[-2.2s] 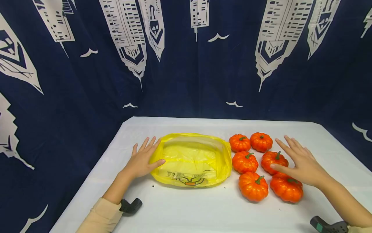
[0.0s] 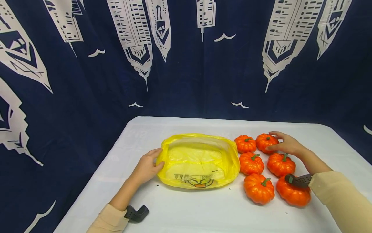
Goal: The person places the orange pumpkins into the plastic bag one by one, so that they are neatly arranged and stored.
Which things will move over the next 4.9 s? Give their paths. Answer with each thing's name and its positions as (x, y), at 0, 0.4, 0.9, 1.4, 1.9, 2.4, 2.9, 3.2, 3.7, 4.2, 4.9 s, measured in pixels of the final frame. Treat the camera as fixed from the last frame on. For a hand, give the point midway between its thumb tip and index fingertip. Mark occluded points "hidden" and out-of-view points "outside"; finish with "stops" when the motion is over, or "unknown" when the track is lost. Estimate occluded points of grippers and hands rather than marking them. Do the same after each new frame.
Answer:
small orange pumpkin: (267, 143) (266, 143) (263, 135) (252, 130) (239, 130) (224, 132) (208, 139) (199, 143) (188, 148) (184, 149) (181, 149)
right hand: (272, 141) (272, 140) (270, 132) (258, 127) (245, 126) (230, 129) (215, 136) (205, 140) (194, 146) (188, 147) (185, 146)

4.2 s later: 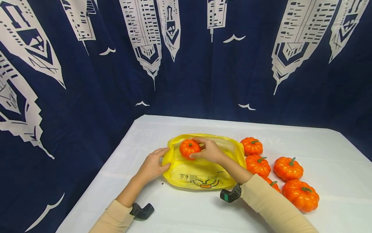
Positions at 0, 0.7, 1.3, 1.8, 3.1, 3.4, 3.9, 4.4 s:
right hand: (194, 147) (191, 146) (189, 145) (189, 145) (208, 146) (219, 147) (244, 153) (271, 156)

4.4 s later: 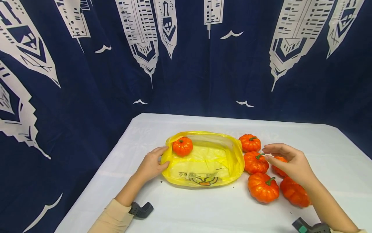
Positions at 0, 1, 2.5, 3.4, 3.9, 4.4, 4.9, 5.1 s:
small orange pumpkin: (281, 166) (281, 166) (286, 164) (290, 159) (288, 153) (268, 145) (249, 139) (240, 139)
right hand: (269, 153) (303, 150) (294, 160) (301, 153) (298, 148) (278, 140) (257, 134) (248, 133)

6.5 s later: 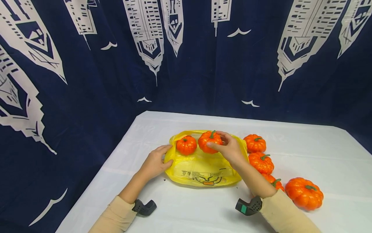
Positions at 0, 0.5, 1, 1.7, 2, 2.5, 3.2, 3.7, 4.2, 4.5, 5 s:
right hand: (216, 137) (212, 140) (213, 138) (212, 139) (212, 138) (215, 137) (225, 140) (238, 147) (261, 155) (276, 160) (302, 167)

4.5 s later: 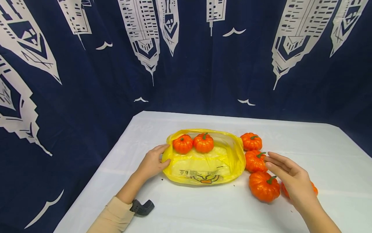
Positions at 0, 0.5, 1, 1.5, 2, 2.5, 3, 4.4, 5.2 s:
small orange pumpkin: (299, 190) (299, 190) (299, 190) (303, 186) (301, 186) (299, 187) (299, 182) (262, 152) (237, 145)
right hand: (271, 157) (297, 164) (312, 174) (312, 177) (308, 178) (305, 177) (306, 174) (267, 145) (241, 139)

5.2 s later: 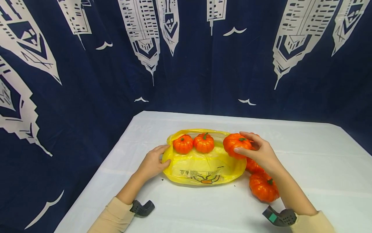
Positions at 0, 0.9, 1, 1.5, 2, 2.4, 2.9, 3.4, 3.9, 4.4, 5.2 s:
small orange pumpkin: (237, 146) (223, 145) (222, 145) (224, 145) (225, 143) (225, 143) (225, 145) stops
right hand: (242, 139) (226, 139) (226, 140) (228, 140) (228, 139) (229, 140) (228, 141) (227, 142) (227, 140) (230, 136) (261, 127)

